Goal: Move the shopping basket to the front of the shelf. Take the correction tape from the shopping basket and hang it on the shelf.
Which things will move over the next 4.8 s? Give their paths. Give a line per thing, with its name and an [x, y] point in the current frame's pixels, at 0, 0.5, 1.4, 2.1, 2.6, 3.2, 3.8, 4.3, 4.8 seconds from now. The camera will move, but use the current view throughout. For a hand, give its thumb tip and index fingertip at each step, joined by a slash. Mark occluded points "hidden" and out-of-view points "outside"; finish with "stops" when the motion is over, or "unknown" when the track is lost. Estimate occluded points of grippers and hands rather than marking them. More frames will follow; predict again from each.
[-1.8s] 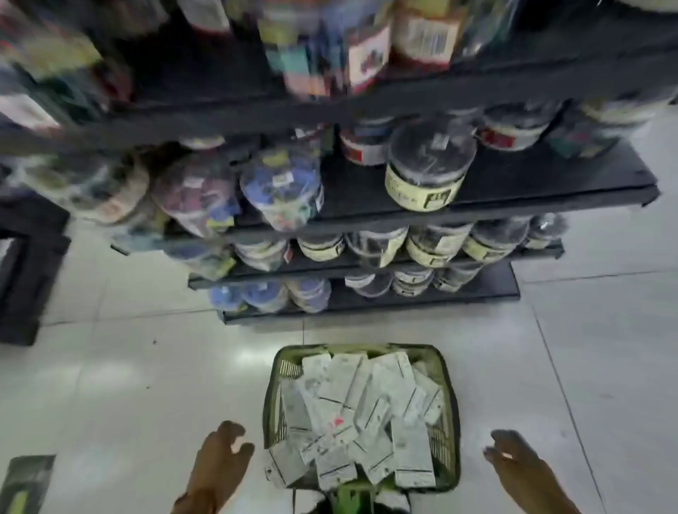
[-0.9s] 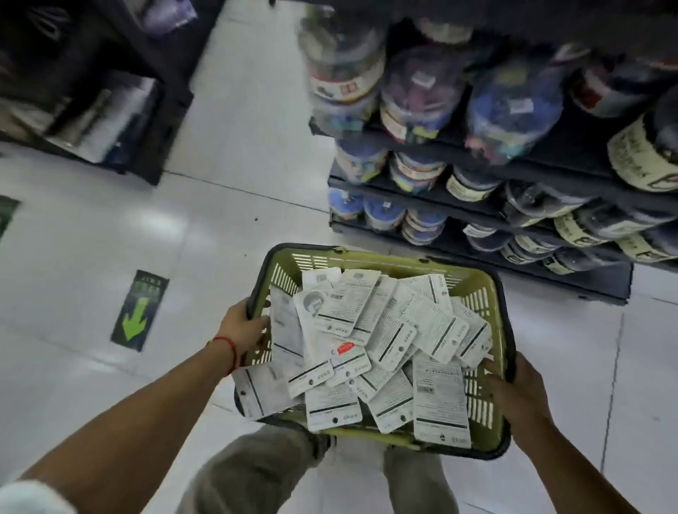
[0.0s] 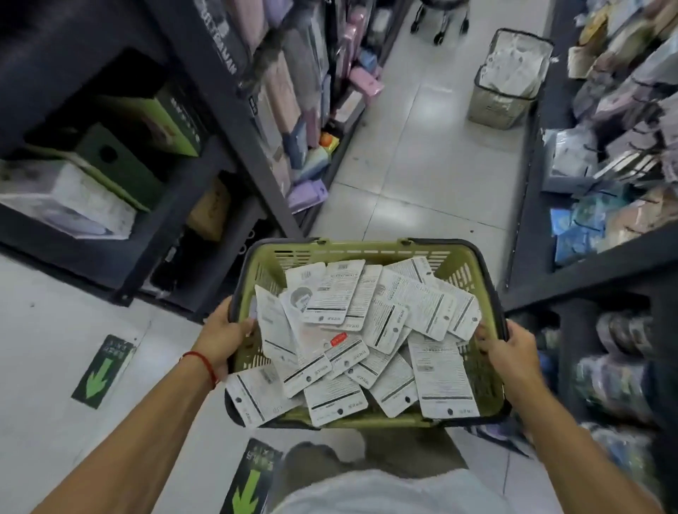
green shopping basket: [368, 333] [433, 80] outside outside outside outside outside outside outside
left hand: [258, 319]/[257, 299] [337, 86]/[341, 75] outside outside outside outside outside outside outside
right hand: [481, 335]/[479, 329] [530, 106]/[534, 96] outside outside outside outside [515, 13]/[514, 15] [523, 7]/[517, 18] outside

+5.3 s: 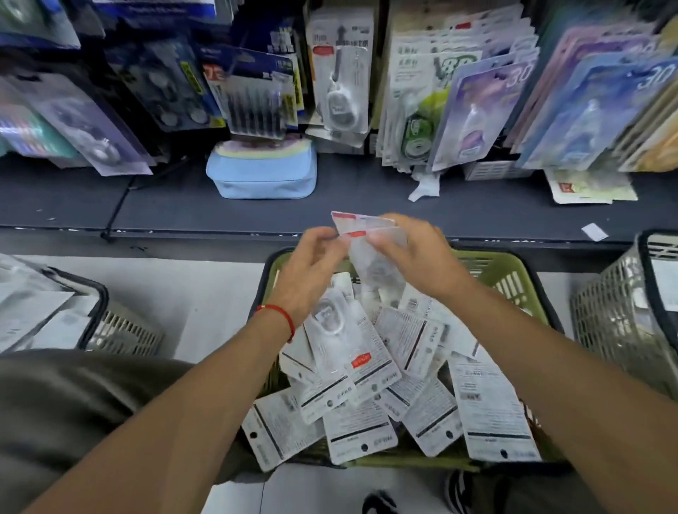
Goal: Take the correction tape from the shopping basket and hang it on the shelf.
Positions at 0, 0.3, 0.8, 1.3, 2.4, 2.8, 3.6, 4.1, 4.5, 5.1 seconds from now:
white correction tape pack: hidden [407, 341] [407, 333] [394, 295] [499, 242] outside outside hidden hidden hidden
white correction tape pack: [373, 252] [366, 244] [335, 268] [356, 279] [409, 183] outside outside outside outside outside
white correction tape pack: hidden hidden hidden hidden [382, 156] [282, 24] outside outside outside outside
left hand: [352, 239]/[346, 234] [367, 267]/[345, 229] [343, 287]/[330, 252] [365, 263]/[365, 251] [419, 213]/[395, 136] [368, 55]/outside outside outside outside outside
right hand: [369, 231]/[365, 230] [379, 186]/[369, 203] [420, 306]/[404, 303] [411, 247]/[411, 263] [511, 148]/[497, 168] outside outside outside outside outside

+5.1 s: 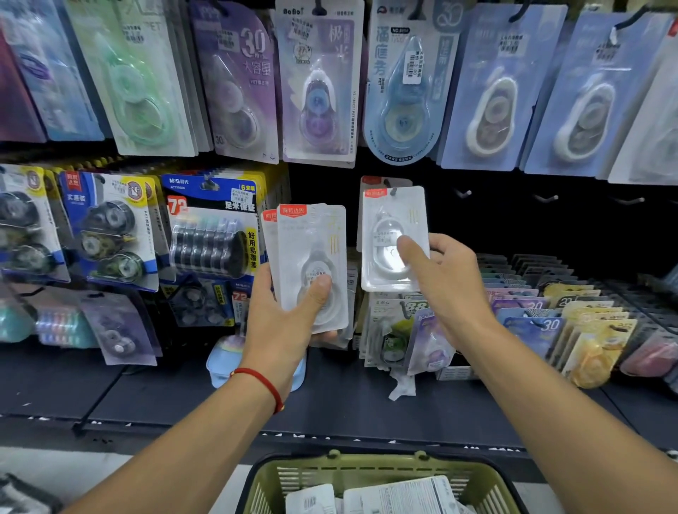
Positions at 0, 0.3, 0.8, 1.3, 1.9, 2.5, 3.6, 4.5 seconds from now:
white correction tape pack: [395, 238] [375, 216] [375, 216] hidden hidden hidden hidden hidden
white correction tape pack: [312, 268] [331, 277] [398, 238] [388, 226] hidden hidden hidden hidden
white correction tape pack: [272, 254] [291, 266] [317, 276] [333, 269] [394, 238] [379, 235] stops
left hand: [328, 275]/[299, 255] [345, 281]/[322, 265] [317, 285]/[314, 266] [335, 276]/[324, 263] [372, 317]/[360, 253] [278, 304]/[282, 255] outside/[289, 503] outside
right hand: [402, 234]/[404, 235] [357, 286]/[357, 289] [408, 248]/[409, 252] [387, 268]/[395, 258] [400, 244]/[395, 242] [392, 274]/[410, 243] outside/[339, 502] [402, 490]/[396, 476]

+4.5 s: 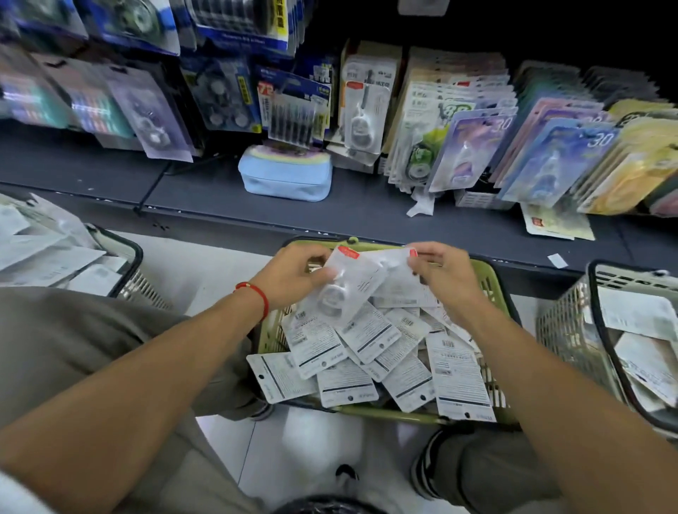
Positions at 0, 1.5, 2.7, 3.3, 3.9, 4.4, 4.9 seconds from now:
white correction tape pack: hidden hidden [424, 63] outside outside outside hidden
white correction tape pack: hidden [352, 285] [379, 52] [352, 21] [352, 17] [381, 43] outside
white correction tape pack: hidden [328, 275] [356, 50] outside outside [337, 22] [346, 46]
white correction tape pack: [344, 286] [317, 272] [337, 46] outside outside [310, 24] [298, 20]
left hand: [336, 271]/[338, 274] [356, 289]/[341, 272] [405, 49]/[368, 40] [361, 2]/outside outside [370, 26]/[336, 18] [353, 40]/outside
right hand: [409, 259]/[405, 249] [386, 256]/[390, 254] [425, 83]/[420, 109] [466, 0]/outside outside [386, 65]/[392, 64] outside

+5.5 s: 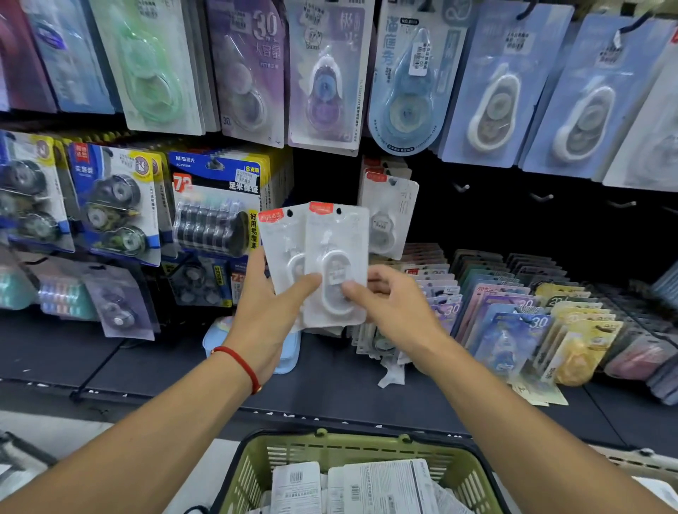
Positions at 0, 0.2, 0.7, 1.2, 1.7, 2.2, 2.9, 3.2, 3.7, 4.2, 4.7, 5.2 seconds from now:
white correction tape pack: [336, 265] [385, 242] [394, 226] [384, 212] hidden hidden hidden hidden hidden hidden hidden hidden
white correction tape pack: [286, 260] [294, 270] [298, 265] [332, 257] [392, 226] [382, 218] [376, 192] [382, 180] stops
white correction tape pack: hidden hidden hidden hidden hidden hidden hidden hidden outside outside outside [300, 504]
white correction tape pack: hidden hidden hidden hidden hidden hidden hidden outside outside [262, 494] outside outside
left hand: [322, 280]/[296, 247] [306, 296]/[290, 250] [306, 287]/[282, 250] [335, 289]/[326, 250] [350, 312]/[351, 252] [290, 290]/[298, 239] [244, 309]/[253, 251] [279, 401]/[305, 373] outside [271, 496]/[269, 466] outside/[325, 513] outside/[294, 496]
right hand: [344, 280]/[347, 279] [388, 253]/[395, 251] [406, 221]/[403, 227] [351, 288]/[353, 289] [400, 250]/[396, 254] [388, 270]/[411, 240] [377, 245]/[372, 213] [379, 334]/[374, 329] outside outside [353, 500]/outside outside

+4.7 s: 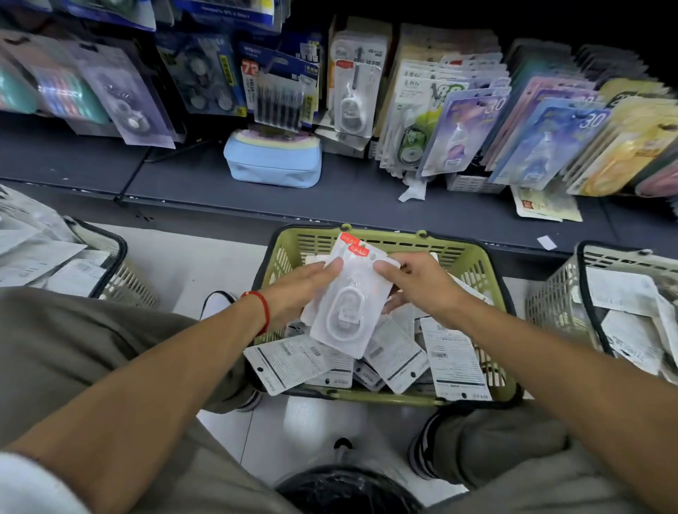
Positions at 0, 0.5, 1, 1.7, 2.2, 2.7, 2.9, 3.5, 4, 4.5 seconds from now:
white correction tape pack: [394, 355] [368, 327] [403, 225] [444, 10] outside outside outside hidden hidden hidden
white correction tape pack: [354, 298] [330, 272] [350, 219] [379, 33] outside outside [374, 14] outside outside outside
white correction tape pack: [326, 281] [314, 265] [338, 207] outside outside outside outside outside outside outside
left hand: [349, 269]/[352, 274] [337, 290]/[325, 265] [356, 221]/[350, 211] [413, 25]/[414, 18] outside outside outside outside [344, 11]/outside [364, 28]/outside
right hand: [376, 263]/[372, 278] [382, 372]/[367, 318] [407, 199]/[408, 192] [428, 66]/[432, 65] outside outside/[456, 16] [392, 29]/[389, 35] outside outside outside

